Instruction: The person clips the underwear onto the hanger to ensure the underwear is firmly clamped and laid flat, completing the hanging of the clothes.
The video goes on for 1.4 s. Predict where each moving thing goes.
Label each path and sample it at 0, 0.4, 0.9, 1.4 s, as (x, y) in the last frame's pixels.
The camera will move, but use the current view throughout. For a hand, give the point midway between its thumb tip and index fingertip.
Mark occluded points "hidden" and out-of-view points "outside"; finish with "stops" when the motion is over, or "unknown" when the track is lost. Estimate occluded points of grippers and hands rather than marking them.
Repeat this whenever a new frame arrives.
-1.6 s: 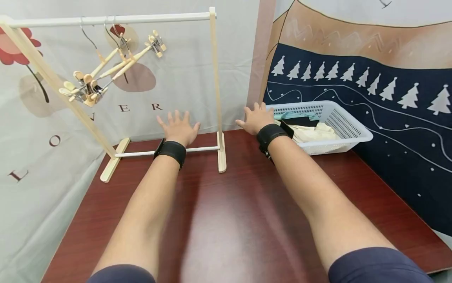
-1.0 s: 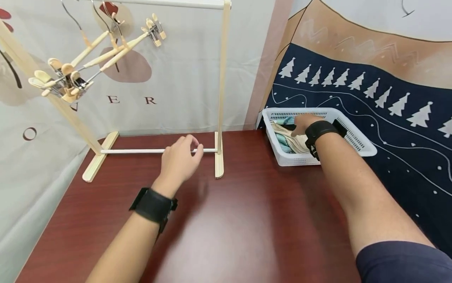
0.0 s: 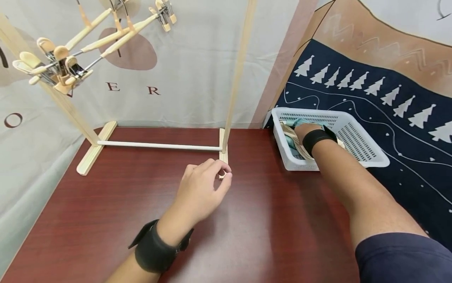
cream underwear: (298, 144) (303, 142) (312, 138) (327, 120)
left hand: (229, 176) (230, 177) (234, 181) (238, 187)
right hand: (305, 141) (309, 132) (323, 120) (358, 86)

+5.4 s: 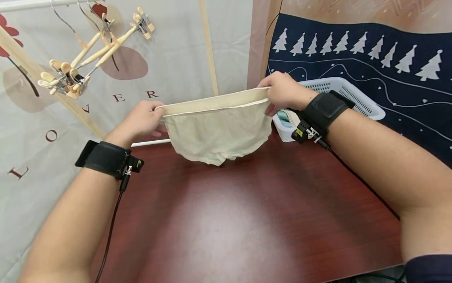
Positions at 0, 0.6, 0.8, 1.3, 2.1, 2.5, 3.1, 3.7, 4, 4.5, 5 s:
cream underwear: (219, 128) (219, 128) (222, 149) (226, 175) stops
wooden clip hanger: (116, 47) (116, 47) (116, 47) (116, 47) (116, 47) (116, 47) (119, 42) (119, 45) (125, 44) (123, 26) (125, 41)
left hand: (167, 112) (172, 123) (180, 150) (188, 207) (185, 189) (186, 188) (106, 49) (87, 63) (87, 55) (83, 27) (81, 55)
right hand: (265, 96) (264, 109) (264, 135) (270, 184) (268, 195) (272, 197) stops

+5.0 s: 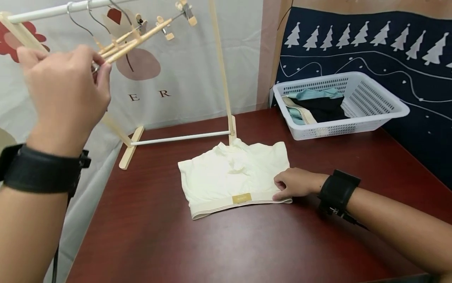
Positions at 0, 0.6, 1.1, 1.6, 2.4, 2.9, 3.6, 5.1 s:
cream underwear: (235, 176) (235, 176) (235, 176) (235, 176) (235, 176) (235, 176) (233, 162) (229, 162)
wooden clip hanger: (137, 42) (177, 130) (234, 166) (248, 188) (254, 213) (254, 215) (252, 216) (247, 215)
left hand: (94, 55) (147, 149) (198, 175) (211, 191) (227, 219) (235, 214) (291, 193) (286, 188)
right hand: (282, 197) (277, 188) (280, 153) (298, 176) (300, 212) (303, 212) (304, 212) (300, 206)

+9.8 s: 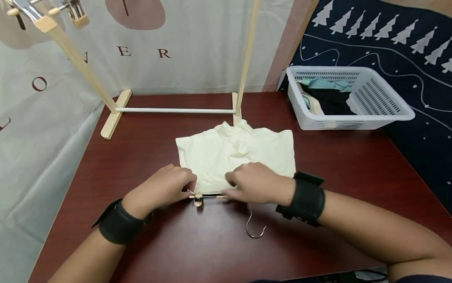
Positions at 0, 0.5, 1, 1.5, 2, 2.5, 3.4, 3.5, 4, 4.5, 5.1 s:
cream underwear: (237, 155) (241, 160) (241, 160) (239, 160) (226, 161) (167, 123) (219, 53) (219, 52) (232, 57) (238, 57) (238, 57)
wooden clip hanger: (246, 197) (249, 200) (248, 201) (244, 200) (227, 177) (160, 60) outside outside outside outside outside
left hand: (189, 197) (205, 201) (210, 199) (200, 197) (185, 184) (110, 102) outside outside (215, 6) outside outside
right hand: (232, 192) (274, 107) (248, 41) (245, 43) (247, 45) stops

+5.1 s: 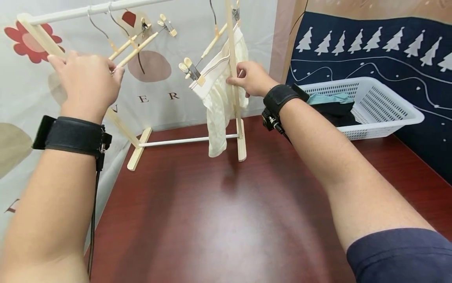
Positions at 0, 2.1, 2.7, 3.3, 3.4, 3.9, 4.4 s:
black underwear: (337, 114) (337, 114) (337, 114) (337, 114) (337, 114) (302, 113) (334, 90)
wooden clip hanger: (136, 50) (180, 150) (184, 150) (184, 150) (184, 150) (192, 149) (200, 151)
left hand: (113, 68) (164, 173) (167, 173) (167, 172) (168, 172) (180, 168) (188, 168)
right hand: (233, 79) (314, 119) (316, 119) (314, 114) (313, 117) (314, 109) (361, 51)

